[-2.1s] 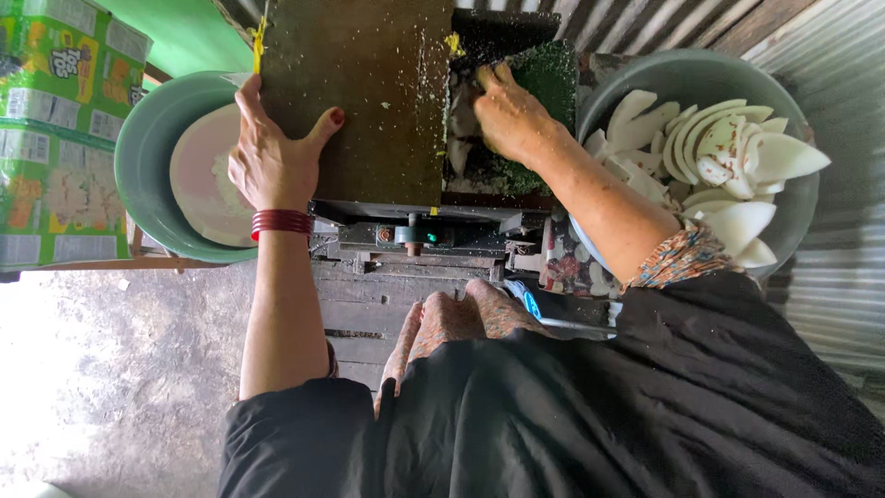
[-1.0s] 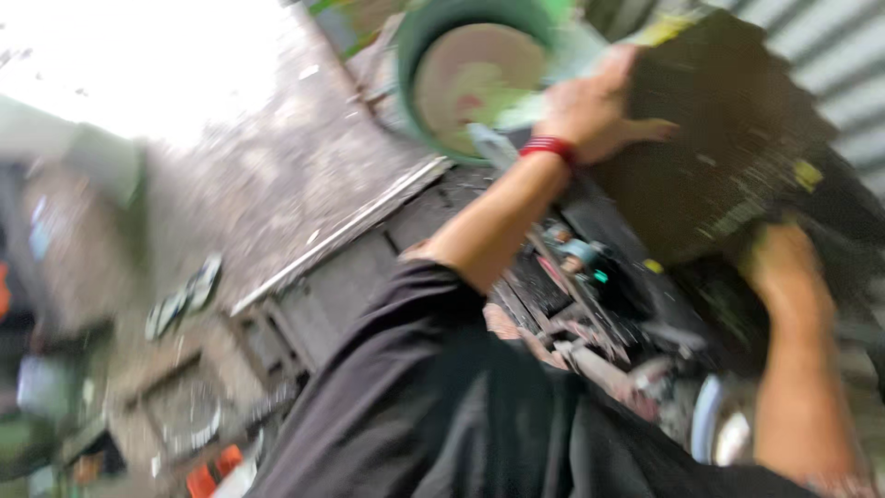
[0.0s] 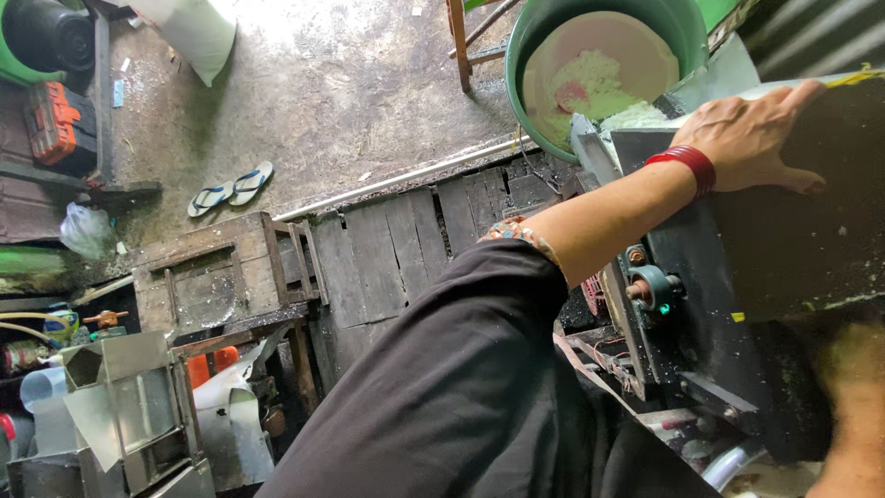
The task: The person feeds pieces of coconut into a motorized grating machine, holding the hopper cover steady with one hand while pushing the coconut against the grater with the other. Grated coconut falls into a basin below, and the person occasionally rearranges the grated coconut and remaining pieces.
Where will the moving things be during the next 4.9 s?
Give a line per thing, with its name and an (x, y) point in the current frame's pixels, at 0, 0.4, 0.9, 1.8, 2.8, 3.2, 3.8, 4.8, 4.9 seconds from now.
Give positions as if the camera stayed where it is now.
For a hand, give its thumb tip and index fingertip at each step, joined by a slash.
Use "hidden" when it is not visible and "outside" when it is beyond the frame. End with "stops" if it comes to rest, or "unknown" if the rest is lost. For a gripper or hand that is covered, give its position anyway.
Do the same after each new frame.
handful of white coconut slices: outside outside outside hidden hidden (843, 472) (792, 433) (783, 417) (778, 415)
left hand: (832, 190)/(824, 80) (833, 231)/(823, 139) (783, 240)/(794, 146) (797, 207)/(789, 125) (781, 268)/(807, 190) (800, 283)/(800, 179) (758, 277)/(755, 168) (780, 291)/(783, 194) (780, 291)/(783, 195)
right hand: (811, 330)/(826, 337) (848, 367)/(832, 376) (763, 362)/(770, 365) outside unknown

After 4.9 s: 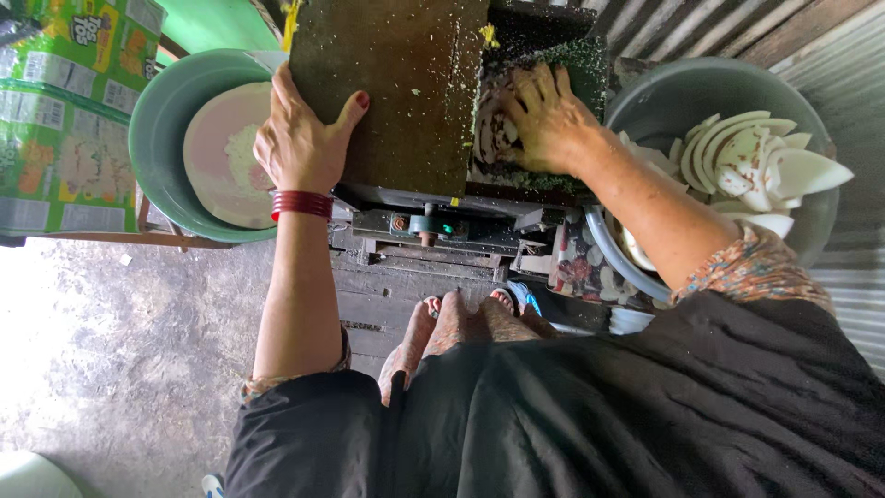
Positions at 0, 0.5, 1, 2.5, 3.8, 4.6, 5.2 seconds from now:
handful of white coconut slices: (498, 127) (496, 127) (511, 102) (495, 118) (501, 108) (493, 127) (492, 163)
left hand: (365, 96)/(282, 62) (365, 96)/(288, 67) (363, 94)/(288, 71) (364, 95)/(290, 73) (366, 98)/(291, 77) (365, 100)/(288, 83) (366, 102)/(288, 89)
right hand: (500, 155)/(504, 92) (499, 154)/(493, 92) (549, 113)/(532, 75) (518, 144)/(522, 133) (519, 110)/(522, 89) (533, 131)/(522, 124) (524, 168)/(531, 157)

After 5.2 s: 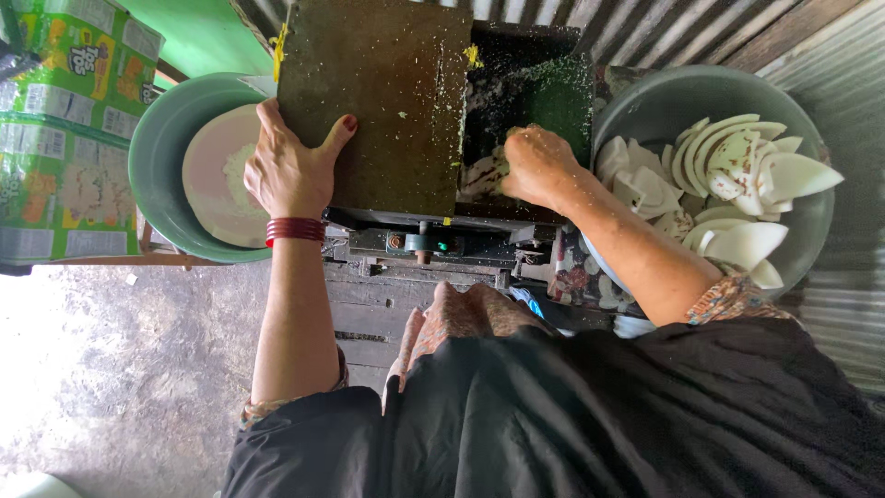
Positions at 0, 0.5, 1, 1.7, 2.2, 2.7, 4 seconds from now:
handful of white coconut slices: (485, 173) (487, 158) (501, 143) (482, 137) (474, 143) stops
right hand: (517, 177)/(524, 165) (514, 175)/(525, 156) (531, 160)/(534, 144) (500, 153)/(508, 138) (491, 152)/(493, 144) (515, 155)/(507, 125) (495, 149)/(495, 144)

